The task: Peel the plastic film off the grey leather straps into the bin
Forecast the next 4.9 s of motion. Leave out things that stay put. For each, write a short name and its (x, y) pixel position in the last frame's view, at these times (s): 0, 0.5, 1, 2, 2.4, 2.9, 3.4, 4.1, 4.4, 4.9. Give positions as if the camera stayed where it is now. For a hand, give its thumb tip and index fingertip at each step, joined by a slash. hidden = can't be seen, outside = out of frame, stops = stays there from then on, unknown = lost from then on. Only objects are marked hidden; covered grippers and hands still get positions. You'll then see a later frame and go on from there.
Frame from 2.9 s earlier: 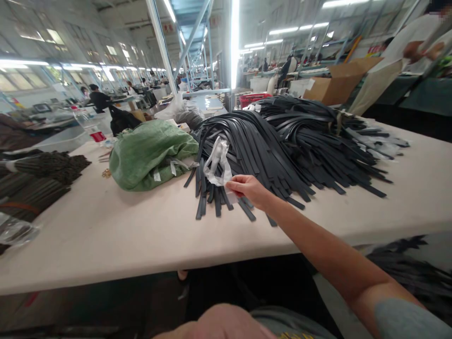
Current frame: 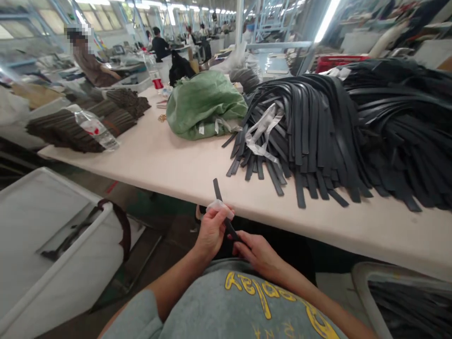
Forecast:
dark grey leather strap: (232, 231) (224, 209) (215, 217) (219, 221) (218, 220) (212, 218) (213, 219) (215, 223) (215, 236) (195, 268)
clear plastic film sleeve: (218, 205) (185, 202) (185, 203) (193, 212) (196, 212) (200, 215) (204, 216) (205, 217) (209, 232) (187, 264)
left hand: (226, 207)/(226, 208) (190, 199)/(191, 200) (186, 202)/(188, 202) (201, 215)/(203, 214) (207, 215)/(209, 217) (213, 218)/(215, 219) (218, 219)/(219, 221) (211, 221)/(212, 221) (186, 215)/(196, 211) (179, 200)/(186, 199)
right hand: (237, 246)/(230, 241) (229, 216)/(226, 220) (226, 224)/(223, 228) (225, 221)/(219, 212) (224, 220)/(217, 208) (225, 222)/(218, 210) (228, 225)/(221, 216) (219, 231)/(212, 234) (227, 234)/(225, 242) (240, 220)/(234, 225)

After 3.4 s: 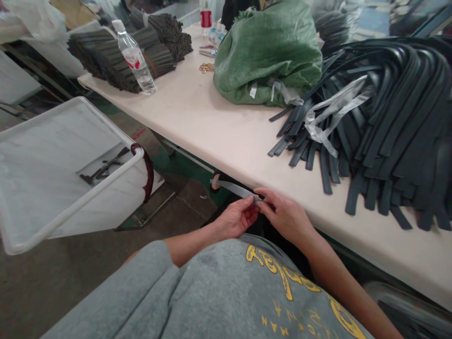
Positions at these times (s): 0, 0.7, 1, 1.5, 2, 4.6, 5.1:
dark grey leather strap: (247, 195) (251, 200) (246, 211) (230, 236) (289, 263) hidden hidden
clear plastic film sleeve: (236, 189) (242, 190) (240, 206) (223, 230) (285, 258) hidden hidden
left hand: (250, 197)/(252, 199) (242, 196)/(246, 196) (215, 182)/(226, 182) (220, 166)/(225, 166) (316, 221)/(317, 210) unknown
right hand: (264, 207)/(257, 195) (259, 210)/(249, 210) (269, 216)/(262, 222) (296, 208)/(282, 210) (397, 203)/(359, 194) (435, 164)/(416, 170) (395, 158)/(407, 159)

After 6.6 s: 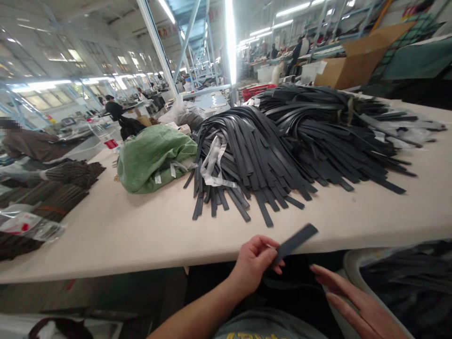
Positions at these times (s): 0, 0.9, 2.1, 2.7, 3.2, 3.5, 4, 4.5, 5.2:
dark grey leather strap: (290, 245) (316, 271) (259, 246) (275, 248) (257, 234) (256, 233) (254, 231) (236, 261) (162, 326)
clear plastic film sleeve: hidden (212, 163) (219, 187) (219, 195) (223, 185) (225, 188) (227, 191) (209, 202) outside
left hand: (278, 247)/(277, 246) (216, 179)/(212, 185) (223, 225)/(216, 223) (235, 214)/(232, 218) (237, 202)/(235, 211) (239, 204)/(237, 211) (244, 210)/(244, 214) (218, 241)/(219, 240) (156, 326)/(157, 324)
right hand: (326, 297)/(313, 274) (312, 267)/(301, 271) (228, 207)/(225, 213) (249, 205)/(243, 213) (260, 247)/(256, 259) (258, 245)/(254, 255) (255, 239)/(252, 251) (250, 274)/(251, 292) (172, 325)/(158, 314)

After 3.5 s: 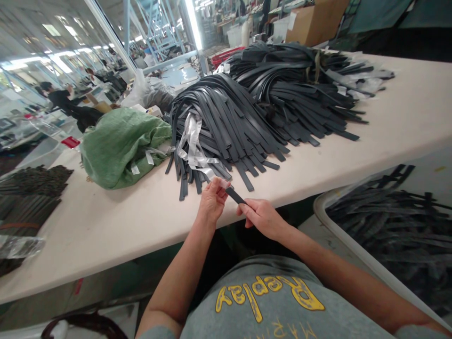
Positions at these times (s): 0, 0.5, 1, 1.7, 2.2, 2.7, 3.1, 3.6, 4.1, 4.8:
dark grey leather strap: (238, 198) (236, 196) (223, 225) (168, 292) (160, 286) (173, 272) (177, 272) (171, 286) (179, 320) (195, 299)
clear plastic film sleeve: (203, 163) (205, 166) (190, 179) (138, 315) (127, 310) (151, 290) (160, 282) (167, 286) (162, 327) (189, 316)
left hand: (218, 175)/(219, 182) (224, 180)/(226, 184) (204, 212)/(206, 212) (162, 294)/(163, 291) (158, 282)/(160, 280) (161, 279)/(160, 277) (165, 275)/(164, 273) (169, 276)/(173, 268) (104, 309)/(105, 301) (198, 255)/(203, 228)
right hand: (240, 207)/(238, 216) (238, 203)/(237, 213) (237, 232)/(239, 245) (175, 288)/(161, 284) (166, 280)/(156, 271) (177, 269)/(168, 261) (184, 284)/(169, 283) (169, 290)/(166, 299) (199, 272)/(204, 282) (194, 218)/(188, 218)

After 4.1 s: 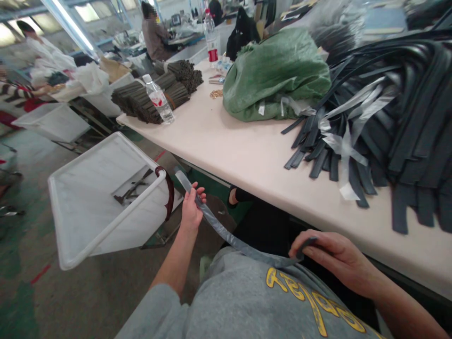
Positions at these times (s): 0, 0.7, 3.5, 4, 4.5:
dark grey leather strap: (244, 248) (321, 272) hidden hidden hidden
clear plastic film sleeve: (230, 238) (310, 276) hidden hidden hidden
dark grey leather strap: hidden hidden (450, 286) outside (446, 312)
left hand: (192, 188)/(194, 185) (331, 239)/(331, 218) outside outside unknown
right hand: (300, 245)/(293, 254) (416, 217)/(383, 205) outside outside outside/(414, 285)

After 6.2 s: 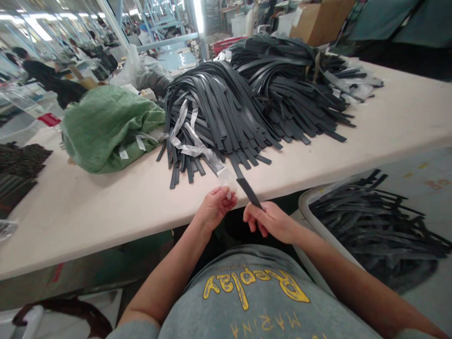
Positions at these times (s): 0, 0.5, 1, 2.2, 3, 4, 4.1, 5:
dark grey leather strap: (253, 198) (254, 203) (248, 203) (168, 254) (183, 262) (173, 282) (166, 294) (216, 251)
clear plastic film sleeve: (215, 165) (218, 163) (218, 163) (141, 266) (154, 256) (156, 287) (146, 298) (213, 258)
left hand: (230, 185)/(229, 192) (240, 179)/(237, 183) (243, 190)/(241, 193) (151, 263)/(150, 266) (154, 257)/(152, 261) (102, 289)/(104, 277) (92, 287)/(94, 278) (216, 220)/(220, 204)
right hand: (245, 204)/(245, 222) (250, 213)/(250, 232) (240, 213)/(243, 232) (175, 253)/(165, 243) (189, 283)/(162, 296) (194, 258)/(201, 269) (191, 254)/(196, 263) (225, 195)/(210, 195)

